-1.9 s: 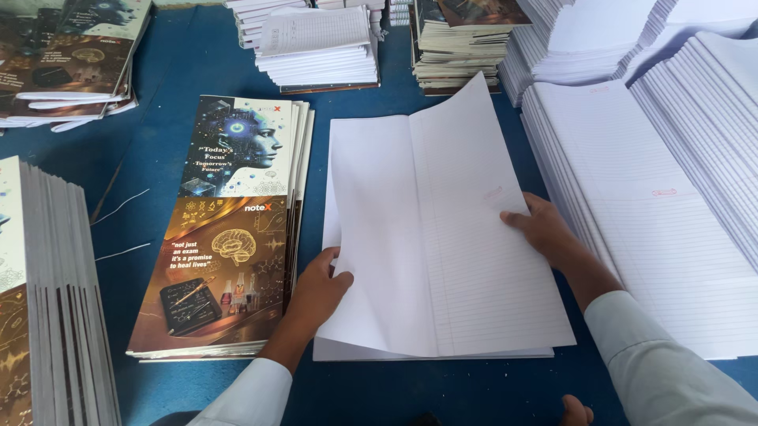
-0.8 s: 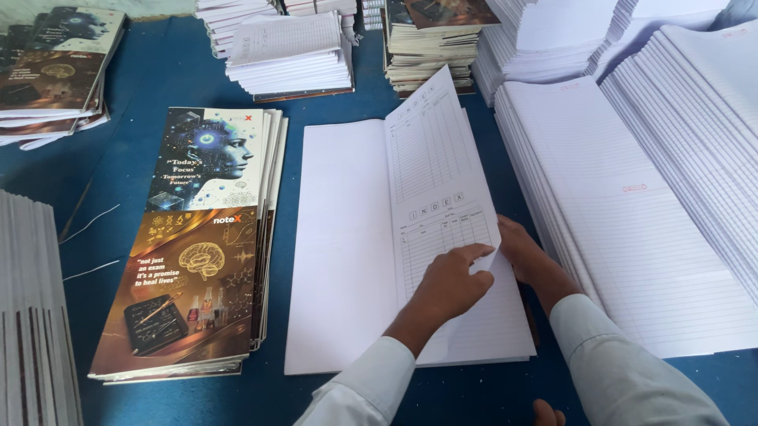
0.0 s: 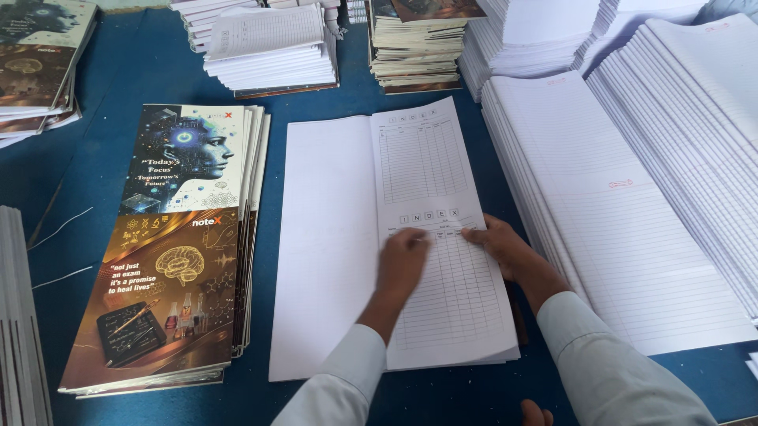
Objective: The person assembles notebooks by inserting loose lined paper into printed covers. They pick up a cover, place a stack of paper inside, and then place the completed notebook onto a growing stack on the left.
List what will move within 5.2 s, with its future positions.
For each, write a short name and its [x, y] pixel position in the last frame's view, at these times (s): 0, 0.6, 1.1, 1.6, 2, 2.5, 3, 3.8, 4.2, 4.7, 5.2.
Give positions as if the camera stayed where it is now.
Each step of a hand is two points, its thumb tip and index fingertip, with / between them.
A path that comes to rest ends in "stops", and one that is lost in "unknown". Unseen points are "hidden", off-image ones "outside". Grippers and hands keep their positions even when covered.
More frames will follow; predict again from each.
folded lined paper bundle: [457, 194] [435, 119] [424, 48] hidden hidden hidden hidden hidden hidden hidden hidden
white index sheet: [431, 227] [426, 223] [409, 200] [428, 206] [435, 211] [410, 203] [387, 204] [400, 194] [394, 195] [378, 195] [402, 205]
left hand: [428, 241]/[425, 236] [377, 221]/[383, 220] [364, 187]/[368, 181] [383, 213]/[395, 204] [377, 227]/[390, 213] [340, 214]/[354, 202] outside [310, 150]/[323, 132] [321, 193]/[333, 187] [313, 187]/[324, 177] [248, 266]/[196, 240]
right hand: [464, 230]/[465, 224] [460, 220]/[458, 211] [447, 219]/[441, 203] [474, 177]/[457, 178] [481, 181]/[462, 171] [463, 175]/[458, 150] [440, 192]/[432, 167] [459, 183]/[444, 162] [453, 192]/[440, 168] [425, 230]/[420, 212] [437, 227]/[434, 212]

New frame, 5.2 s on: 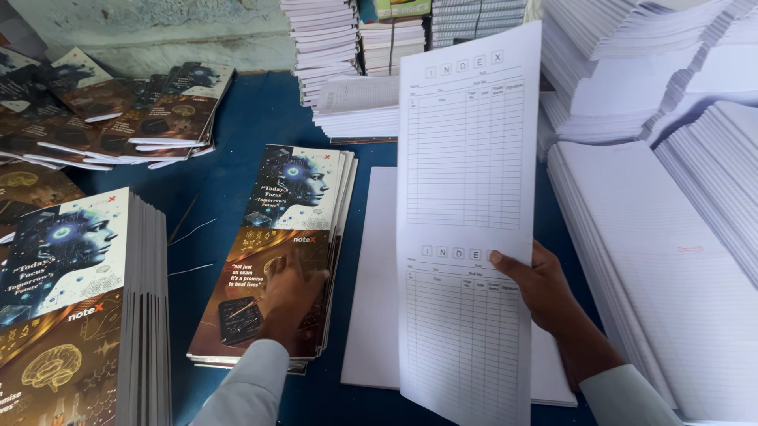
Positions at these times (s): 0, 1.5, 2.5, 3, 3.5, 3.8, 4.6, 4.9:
white index sheet: [464, 237] [467, 256] [511, 261] [500, 235] [515, 190] hidden hidden hidden
printed noteX notebook cover: [280, 243] [354, 248] [436, 276] [422, 264] [436, 251] [436, 248] [444, 245] [443, 244]
left hand: [329, 275]/[292, 249] [365, 256]/[361, 261] [426, 291]/[408, 274] [373, 263]/[380, 263] [369, 247]/[387, 252] [367, 246]/[388, 248] [372, 245]/[392, 246] [381, 247]/[396, 246]
right hand: [493, 257]/[490, 246] [491, 260]/[493, 254] [495, 281]/[493, 277] [486, 274]/[481, 269] [489, 274]/[480, 267] [491, 278]/[481, 269] [489, 284]/[480, 279] [488, 285]/[480, 276]

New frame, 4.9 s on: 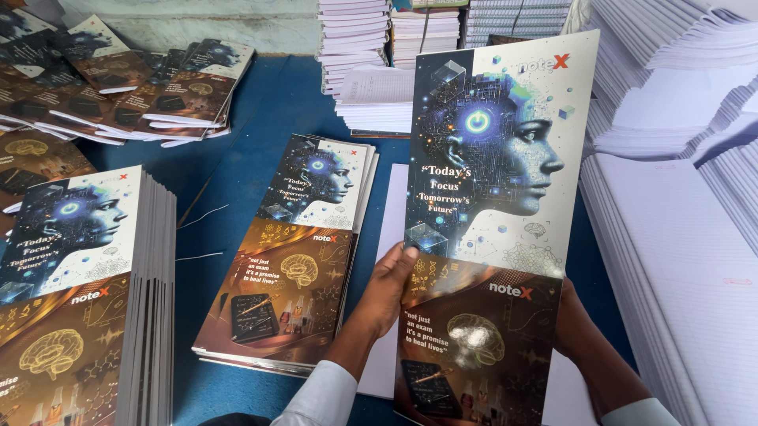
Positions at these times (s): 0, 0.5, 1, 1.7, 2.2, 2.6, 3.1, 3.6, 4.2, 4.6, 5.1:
printed noteX notebook cover: [486, 251] [478, 249] [479, 252] [456, 203] [266, 183] [132, 227] [96, 299] [121, 309] [135, 306] [133, 307] [121, 300]
left hand: [414, 248]/[428, 248] [427, 258]/[430, 249] [430, 260]/[432, 253] [381, 208]/[383, 196] [109, 181]/[126, 171] outside outside [21, 301]/[24, 300] [53, 300]/[24, 302] [39, 308]/[28, 311] [20, 279]/outside
right hand: [518, 295]/[510, 285] [571, 256]/[530, 255] [529, 260]/[535, 229] [507, 195]/[504, 164] [266, 180]/[271, 142] [115, 275]/[171, 214] [90, 328]/[102, 289] [109, 331]/[118, 303] [115, 332]/[132, 293] [128, 333]/[156, 291] [186, 267]/[221, 227]

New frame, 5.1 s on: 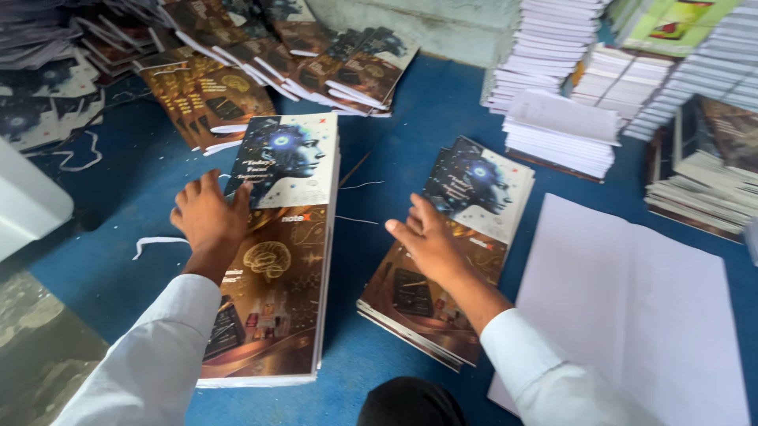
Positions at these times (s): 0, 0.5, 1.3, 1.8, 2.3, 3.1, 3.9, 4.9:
printed noteX notebook cover: [272, 231] [264, 206] stops
left hand: [249, 187]/[215, 172] [448, 190]/[444, 164] [539, 351]/[534, 338] [531, 355]/[506, 322] [532, 353]/[504, 323] [524, 335]/[509, 321] [522, 336]/[509, 323] [525, 337]/[517, 329]
right hand: [391, 223]/[415, 196] [539, 255]/[560, 232] [571, 392]/[583, 361] [588, 408]/[592, 380] outside outside outside outside

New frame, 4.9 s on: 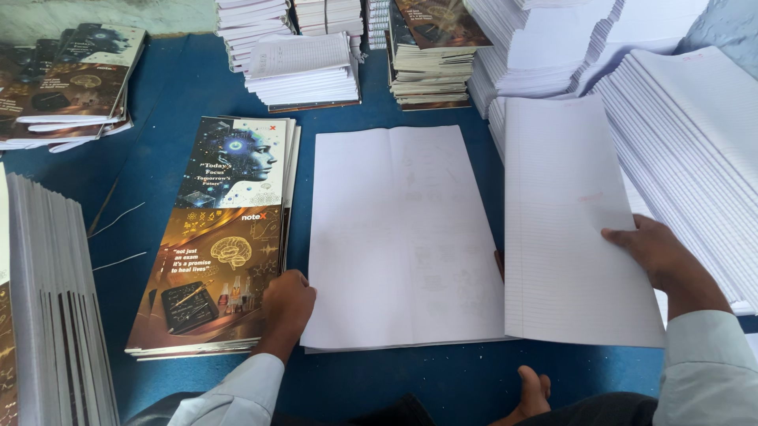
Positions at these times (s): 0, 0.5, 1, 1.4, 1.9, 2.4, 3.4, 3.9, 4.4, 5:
folded lined paper bundle: [568, 219] [496, 205] [449, 215] [442, 219] [439, 224] [439, 225] [452, 218] [459, 181] hidden hidden
white index sheet: [400, 234] [393, 234] [381, 237] [383, 237] [381, 239] [381, 237] [405, 225] [433, 229] [437, 228] [442, 229]
left hand: [312, 290]/[305, 286] [317, 282]/[307, 275] [317, 279]/[311, 270] [319, 279]/[315, 271] [319, 277]/[317, 270] [322, 270]/[323, 263] [429, 252]/[434, 243] [477, 265]/[479, 257] [489, 273]/[491, 265] [399, 239]/[390, 236]
right hand: [607, 229]/[619, 230] [530, 209]/[529, 198] [478, 219]/[479, 212] [472, 223]/[479, 213] [469, 227]/[475, 221] [469, 231]/[475, 222] [468, 231]/[471, 225] [482, 222]/[471, 230] [467, 235]/[465, 232] [476, 235]/[474, 227]

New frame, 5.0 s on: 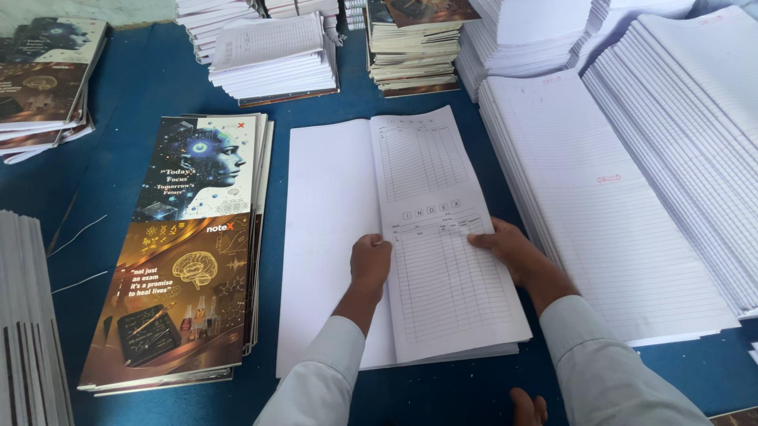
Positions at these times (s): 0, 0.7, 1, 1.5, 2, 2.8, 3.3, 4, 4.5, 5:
white index sheet: [436, 227] [414, 215] [394, 183] [403, 180] [422, 195] [395, 196] [386, 200] [355, 182] [361, 193] [380, 190]
left hand: [388, 242]/[379, 237] [362, 216]/[372, 217] [355, 176]/[351, 177] [364, 188]/[374, 178] [355, 247]/[364, 236] [334, 253]/[343, 242] [337, 222]/[342, 208] [300, 192]/[309, 184] [310, 196]/[321, 193] [250, 241]/[257, 240]
right hand: [470, 235]/[469, 225] [451, 233]/[450, 217] [432, 224]/[433, 196] [438, 197]/[433, 194] [450, 192]/[426, 185] [429, 197]/[420, 177] [422, 195]/[421, 174] [399, 231]/[393, 214] [409, 221]/[403, 207] [424, 215]/[416, 203]

